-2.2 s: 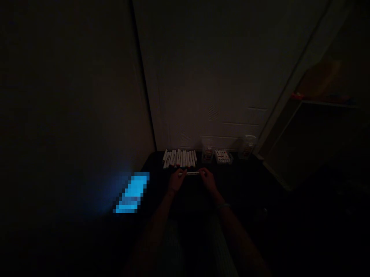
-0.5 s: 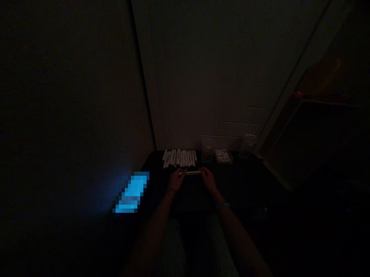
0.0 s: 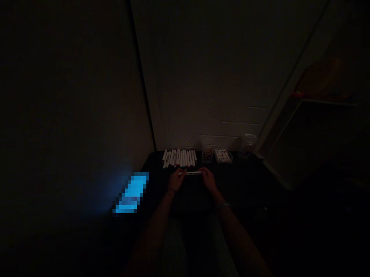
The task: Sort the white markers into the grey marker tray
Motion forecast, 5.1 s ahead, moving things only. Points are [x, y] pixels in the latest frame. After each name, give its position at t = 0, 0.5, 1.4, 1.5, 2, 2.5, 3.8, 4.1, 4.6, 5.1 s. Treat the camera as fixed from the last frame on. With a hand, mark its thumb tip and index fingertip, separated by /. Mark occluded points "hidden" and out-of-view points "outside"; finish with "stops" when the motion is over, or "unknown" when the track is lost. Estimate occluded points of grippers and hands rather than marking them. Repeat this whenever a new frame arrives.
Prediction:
left hand: [186, 171]/[185, 174] [186, 171]/[183, 166] [186, 171]/[185, 168] [186, 171]/[185, 169] [185, 171]/[185, 171] stops

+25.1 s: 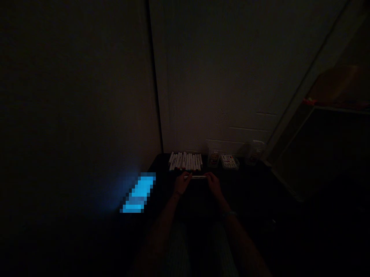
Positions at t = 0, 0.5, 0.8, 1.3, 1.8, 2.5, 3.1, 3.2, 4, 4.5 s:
left hand: [192, 175]/[191, 177] [191, 175]/[191, 176] [191, 175]/[192, 175] [192, 175]/[192, 176] [192, 175]/[192, 177] [192, 175]/[192, 177] [192, 175]/[193, 173] [191, 175]/[193, 174] [192, 175]/[192, 172] [194, 176]/[191, 168]

